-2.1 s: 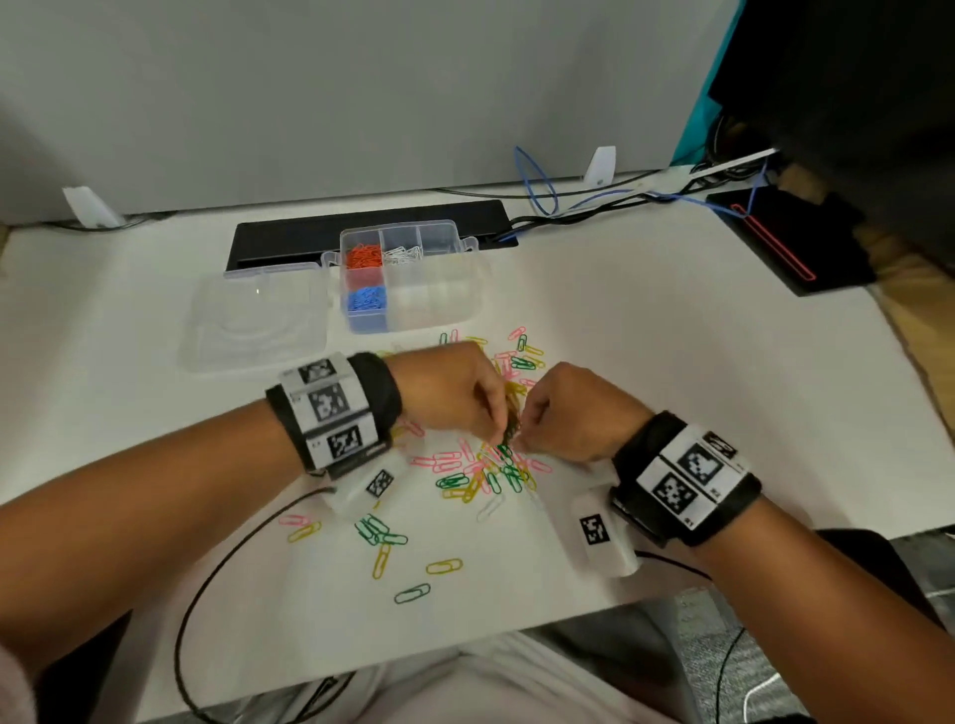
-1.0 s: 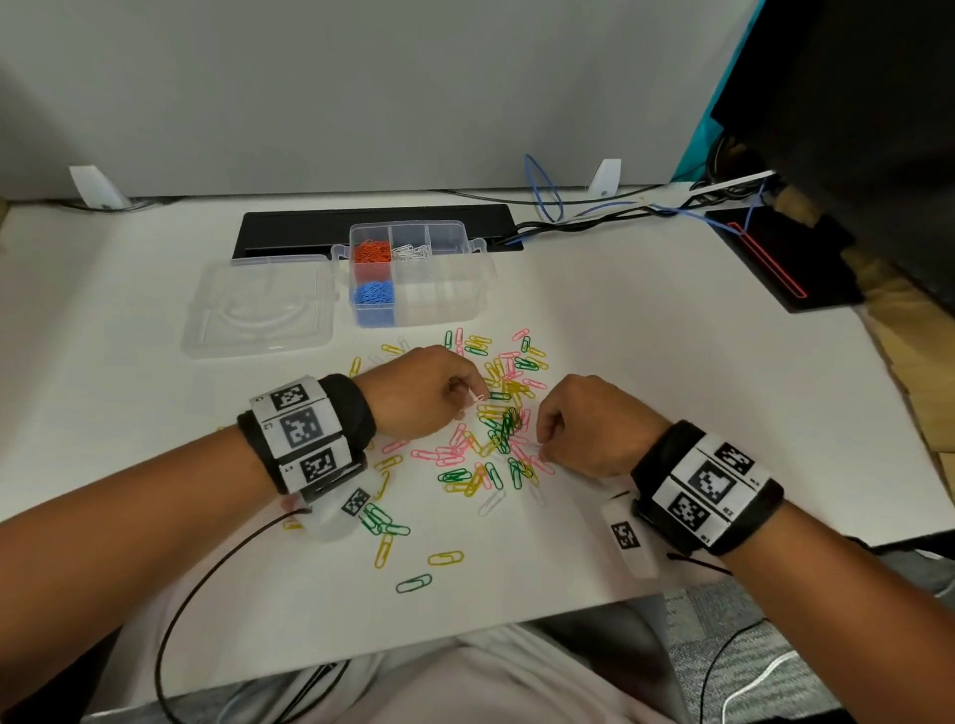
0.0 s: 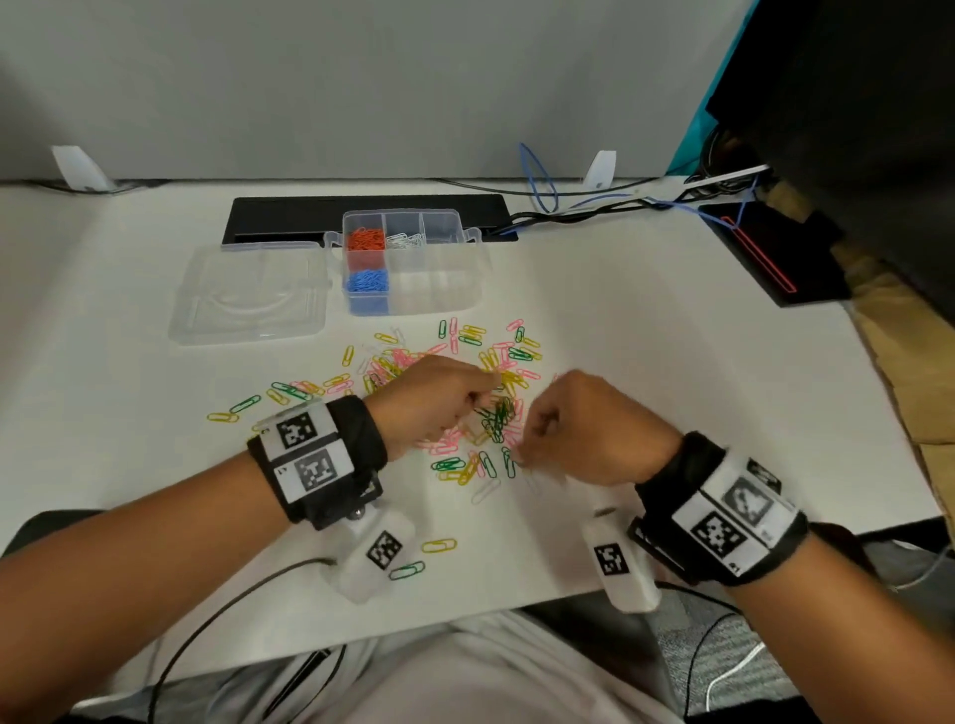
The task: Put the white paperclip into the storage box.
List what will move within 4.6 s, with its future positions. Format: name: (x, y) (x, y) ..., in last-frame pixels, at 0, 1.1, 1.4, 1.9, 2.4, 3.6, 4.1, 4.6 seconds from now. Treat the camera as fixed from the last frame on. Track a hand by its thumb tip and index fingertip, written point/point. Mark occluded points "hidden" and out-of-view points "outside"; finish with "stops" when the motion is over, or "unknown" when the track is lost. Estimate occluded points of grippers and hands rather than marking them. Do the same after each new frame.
bunch of white paperclips: hidden hidden (451, 376) (522, 377) hidden (513, 364) (372, 304) (213, 236)
white paperclip: (485, 491) hidden hidden (520, 340) hidden hidden hidden hidden
left hand: (499, 381)/(483, 406) (470, 421)/(473, 434) (462, 371)/(453, 370) (546, 332)/(559, 351) (532, 349)/(521, 367) (537, 349)/(539, 355) (363, 272)/(344, 298) (235, 203)/(228, 223)
right hand: (515, 445)/(540, 455) (488, 488)/(473, 489) (500, 484)/(501, 490) (528, 345)/(537, 337) (593, 450)/(594, 453) (543, 348)/(552, 344) (554, 352)/(541, 348) (460, 394)/(457, 376)

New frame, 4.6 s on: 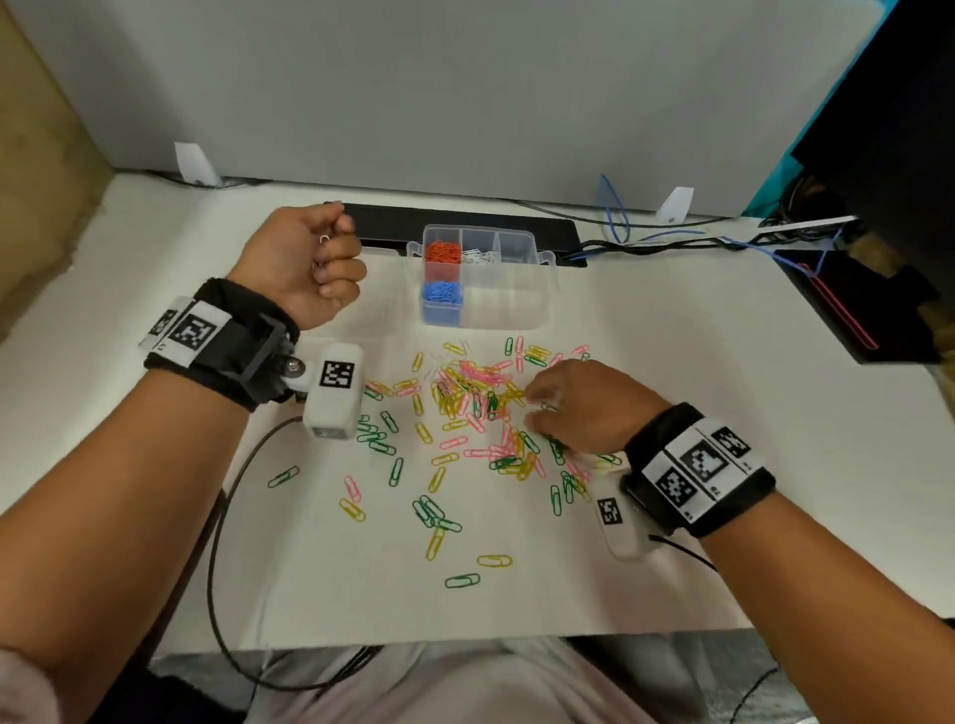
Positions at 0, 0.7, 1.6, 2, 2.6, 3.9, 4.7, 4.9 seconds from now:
bunch of white paperclips: (322, 239) hidden hidden hidden (392, 323) (403, 338) hidden hidden
left hand: (343, 210)/(340, 229) (439, 355)/(446, 354) (445, 323)/(434, 334) (448, 365)/(431, 357) (408, 314)/(418, 307) (428, 299)/(418, 318) (459, 285)/(462, 304) (480, 170)/(468, 191)
right hand: (526, 413)/(521, 395) (477, 341)/(489, 333) (485, 343)/(495, 341) (472, 341)/(467, 334) (464, 343)/(468, 342) (475, 345)/(485, 347) (507, 283)/(507, 298) (563, 334)/(557, 339)

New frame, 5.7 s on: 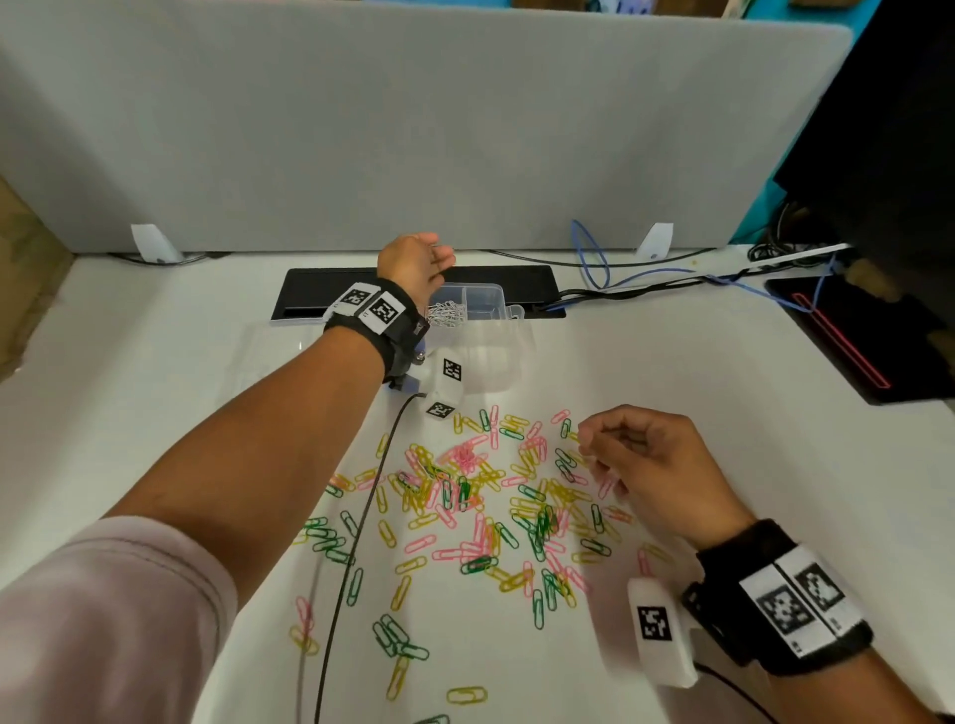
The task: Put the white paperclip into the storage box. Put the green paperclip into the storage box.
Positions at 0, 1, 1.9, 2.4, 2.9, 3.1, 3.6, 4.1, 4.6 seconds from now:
left hand: (420, 257)/(438, 239) (302, 396)/(306, 404) (339, 495)/(346, 500) (390, 479)/(412, 456) (397, 462)/(423, 463) (404, 471)/(413, 470) (403, 472)/(416, 467) (397, 478)/(398, 487) (380, 457)/(398, 460)
right hand: (585, 437)/(578, 441) (453, 460)/(445, 474) (439, 467)/(443, 467) (472, 450)/(468, 458) (481, 466)/(475, 467) (489, 461)/(478, 464) (475, 461)/(466, 470) (470, 470)/(463, 479) (446, 471)/(440, 475)

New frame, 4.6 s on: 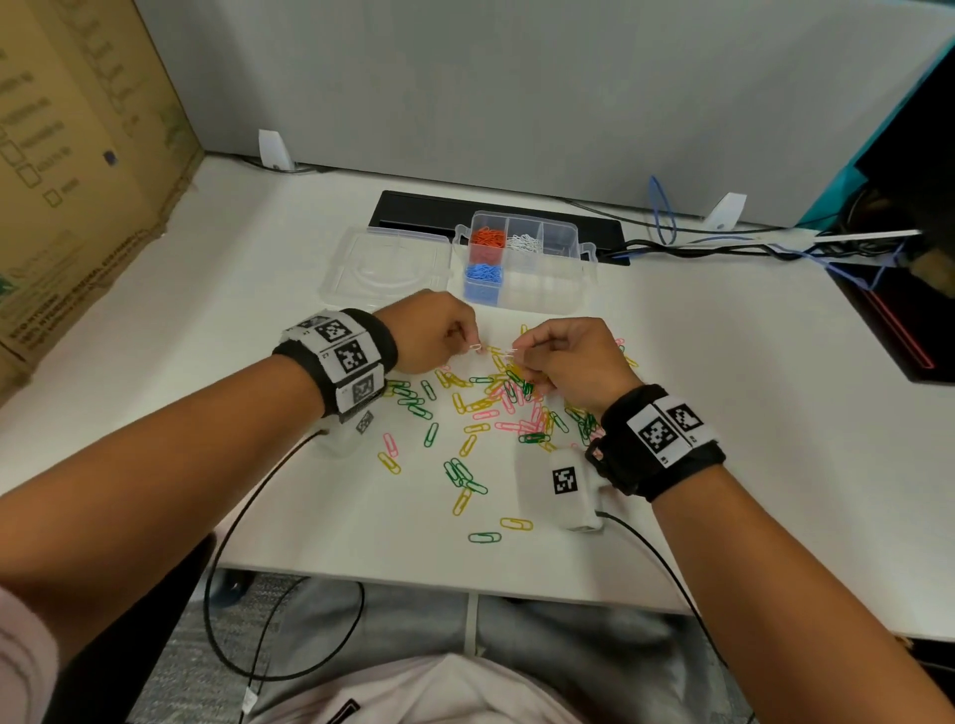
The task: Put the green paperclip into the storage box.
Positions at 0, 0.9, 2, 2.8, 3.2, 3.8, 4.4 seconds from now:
left hand: (461, 340)/(475, 346) (470, 312)/(474, 307) (469, 313)/(477, 307) (470, 351)/(479, 348) (474, 343)/(486, 340) (508, 353)/(522, 344) (516, 356)/(516, 353)
right hand: (519, 355)/(515, 354) (481, 309)/(474, 308) (616, 302)/(609, 311) (541, 339)/(533, 345) (536, 353)/(531, 361) (553, 359)/(547, 357) (555, 363)/(548, 360)

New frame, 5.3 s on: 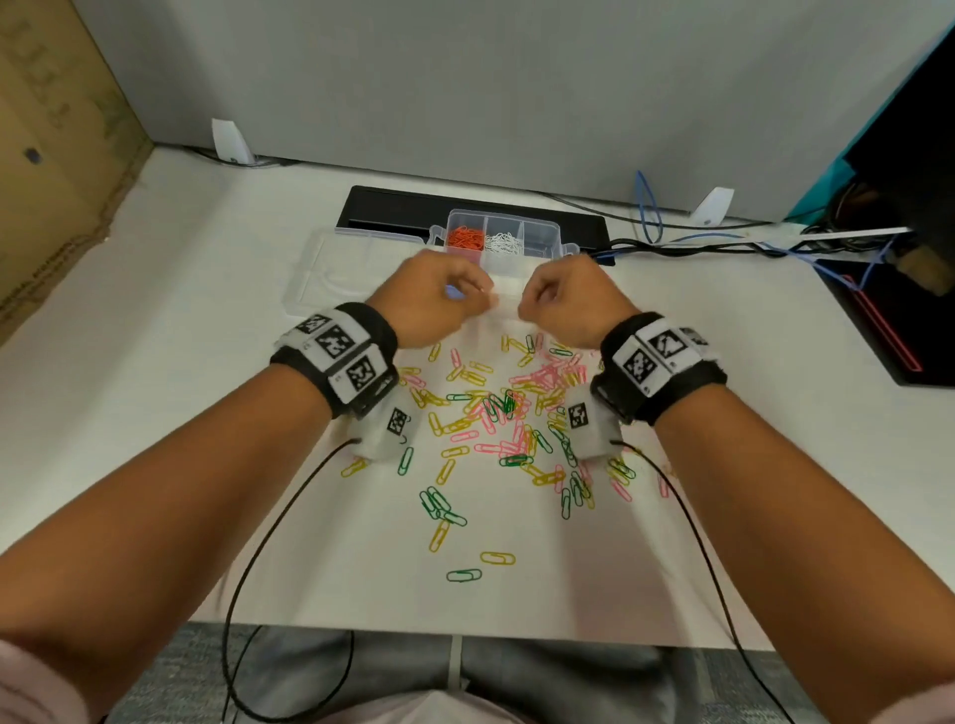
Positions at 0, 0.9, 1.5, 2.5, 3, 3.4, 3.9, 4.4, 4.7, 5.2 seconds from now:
bunch of green paperclips: hidden hidden hidden hidden hidden hidden hidden (326, 395) (307, 369) (298, 365)
left hand: (490, 296)/(493, 295) (365, 334)/(370, 335) (318, 427)/(307, 425) (328, 396)/(326, 379) (321, 338)/(316, 364) (373, 454)/(382, 443) (380, 442)/(374, 459) (336, 356)/(354, 368) (322, 342)/(304, 360) (313, 328)/(280, 347)
right hand: (522, 310)/(526, 316) (602, 350)/(627, 371) (469, 383)/(476, 376) (399, 408)/(395, 411) (357, 363)/(373, 367) (381, 404)/(388, 391) (387, 399)/(390, 395) (377, 350)/(369, 356) (392, 396)/(379, 396) (387, 395)/(383, 392)

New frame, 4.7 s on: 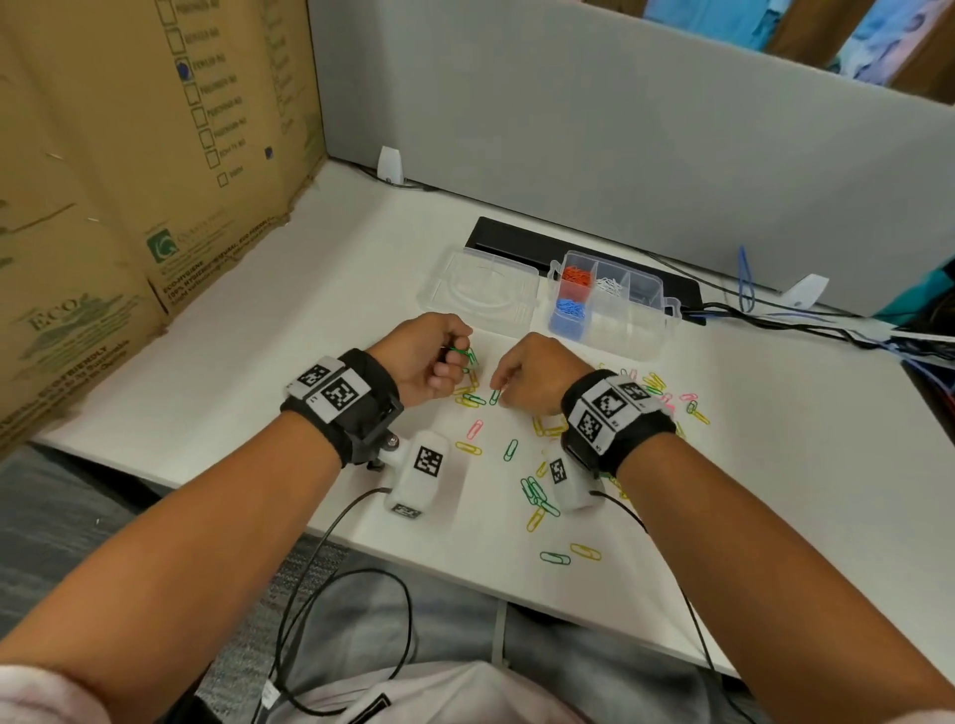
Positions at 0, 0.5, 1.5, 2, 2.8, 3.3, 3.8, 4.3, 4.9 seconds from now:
bunch of green paperclips: (452, 352) (446, 348) (435, 339) (467, 385) hidden hidden (509, 425) (523, 441) (544, 437)
left hand: (466, 334)/(456, 344) (460, 321)/(436, 330) (447, 326)/(433, 330) (488, 344)/(496, 362) (542, 375)/(523, 402) (525, 458)/(502, 433) (527, 412)/(515, 416) (554, 425)/(541, 427) (568, 414)/(583, 425)
right hand: (505, 393)/(492, 391) (501, 391)/(498, 389) (481, 415)/(488, 404) (501, 357)/(505, 347) (548, 482)/(537, 487) (558, 512)/(559, 506) (555, 506)/(567, 504) (565, 433)/(570, 439) (586, 509)/(595, 517)

